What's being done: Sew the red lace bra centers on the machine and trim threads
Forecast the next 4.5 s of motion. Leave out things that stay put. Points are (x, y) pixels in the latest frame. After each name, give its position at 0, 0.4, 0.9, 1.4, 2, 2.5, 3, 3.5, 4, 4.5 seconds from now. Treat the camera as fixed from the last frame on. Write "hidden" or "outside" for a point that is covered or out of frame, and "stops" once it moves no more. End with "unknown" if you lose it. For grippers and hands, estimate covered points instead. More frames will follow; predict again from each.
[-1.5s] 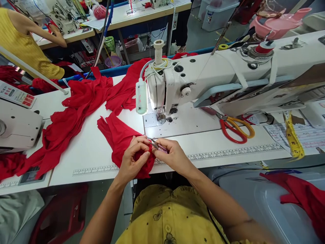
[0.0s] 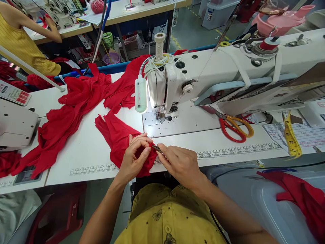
small thread snips: (158, 149) (157, 149) (157, 149) (159, 145) (161, 143) (159, 150) stops

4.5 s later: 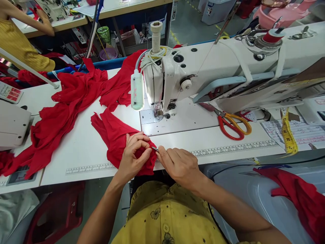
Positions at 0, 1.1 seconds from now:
small thread snips: (156, 150) (168, 146)

